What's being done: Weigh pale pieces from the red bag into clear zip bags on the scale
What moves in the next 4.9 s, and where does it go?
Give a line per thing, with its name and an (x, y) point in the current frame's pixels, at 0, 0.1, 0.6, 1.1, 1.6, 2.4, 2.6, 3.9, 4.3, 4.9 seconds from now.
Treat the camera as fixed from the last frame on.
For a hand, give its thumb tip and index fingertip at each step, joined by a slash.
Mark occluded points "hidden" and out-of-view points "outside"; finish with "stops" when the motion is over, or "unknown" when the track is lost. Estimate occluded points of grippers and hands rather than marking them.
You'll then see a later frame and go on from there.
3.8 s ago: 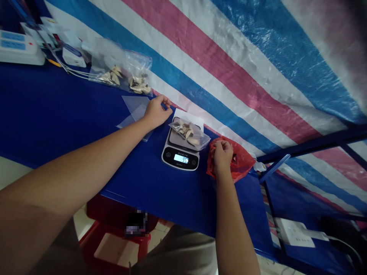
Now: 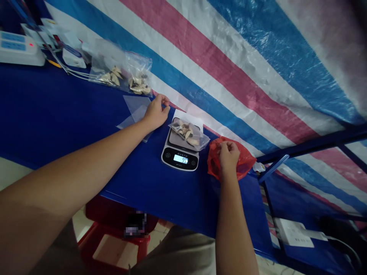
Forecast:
right hand: (223, 143)/(222, 145) (229, 142)/(223, 148) (235, 158)/(229, 158) (218, 156)/(217, 156) (216, 155)/(213, 155) (223, 145)/(225, 144) (219, 144)/(221, 143) stops

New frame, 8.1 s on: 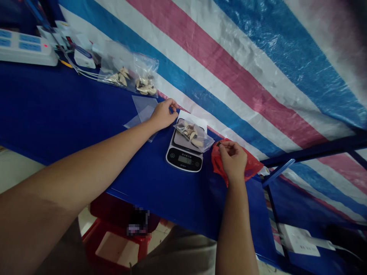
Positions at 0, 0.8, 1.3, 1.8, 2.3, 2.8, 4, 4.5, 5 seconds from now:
left hand: (174, 114)/(177, 109) (174, 114)/(177, 109) (174, 115)/(177, 109) (175, 113)/(178, 109) (174, 112)/(179, 108) (177, 111)/(179, 109) (184, 107)/(179, 92) (177, 107)/(166, 112) (181, 109)/(170, 114)
right hand: (220, 145)/(222, 145) (220, 145)/(221, 145) (220, 145)/(221, 145) (219, 145)/(221, 145) (219, 145)/(220, 145) (216, 148)/(219, 148) (227, 156)/(224, 154) (224, 158)/(225, 162) (221, 157)/(221, 156)

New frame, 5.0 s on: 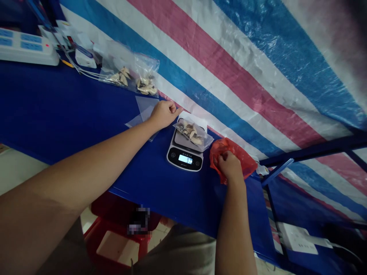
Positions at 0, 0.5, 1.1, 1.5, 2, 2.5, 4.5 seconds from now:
left hand: (181, 109)/(170, 114) (175, 108)/(174, 119) (175, 107)/(171, 116) (178, 103)/(177, 108) (178, 105)/(177, 110) (177, 107)/(176, 109) (178, 110)/(177, 113)
right hand: (221, 157)/(221, 155) (222, 156)/(220, 157) (220, 156)/(219, 155) (219, 155)/(217, 155) (223, 152)/(221, 151) (219, 154)/(221, 155) (223, 145)/(222, 152)

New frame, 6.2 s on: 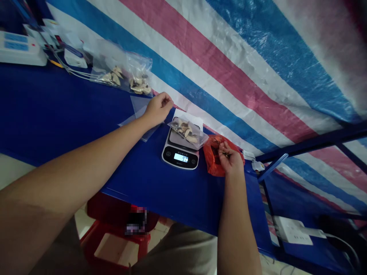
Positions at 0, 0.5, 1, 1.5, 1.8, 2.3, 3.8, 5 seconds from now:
handful of pale pieces: (226, 154) (236, 156) (237, 156) (234, 157) (233, 157) (230, 157) (226, 154) (226, 154)
left hand: (172, 102)/(171, 104) (195, 129)/(196, 124) (191, 122)/(193, 121) (190, 121)/(191, 121) (189, 122)/(191, 122) (189, 122)/(190, 122) (191, 123)/(192, 119) (192, 124)/(193, 119)
right hand: (224, 150)/(229, 142) (233, 149)/(235, 144) (238, 149)/(241, 148) (233, 150)/(239, 148) (230, 148)/(236, 149) (227, 149)/(234, 150) (223, 146)/(229, 149) (224, 144)/(228, 148)

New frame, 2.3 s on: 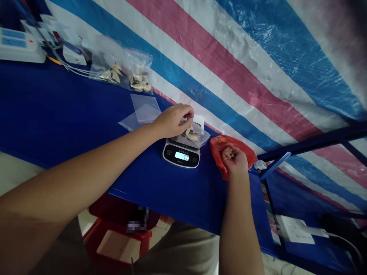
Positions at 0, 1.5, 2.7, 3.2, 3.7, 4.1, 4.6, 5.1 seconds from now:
handful of pale pieces: (232, 156) (228, 153) (227, 152) (227, 153) (228, 152) (228, 153) (227, 153) (224, 151)
right hand: (229, 148)/(236, 148) (225, 144)/(230, 147) (225, 142)/(230, 146) (227, 144)/(229, 146) (226, 144)/(229, 146) (226, 144)/(229, 146) (227, 141)/(229, 145) (222, 138)/(222, 146)

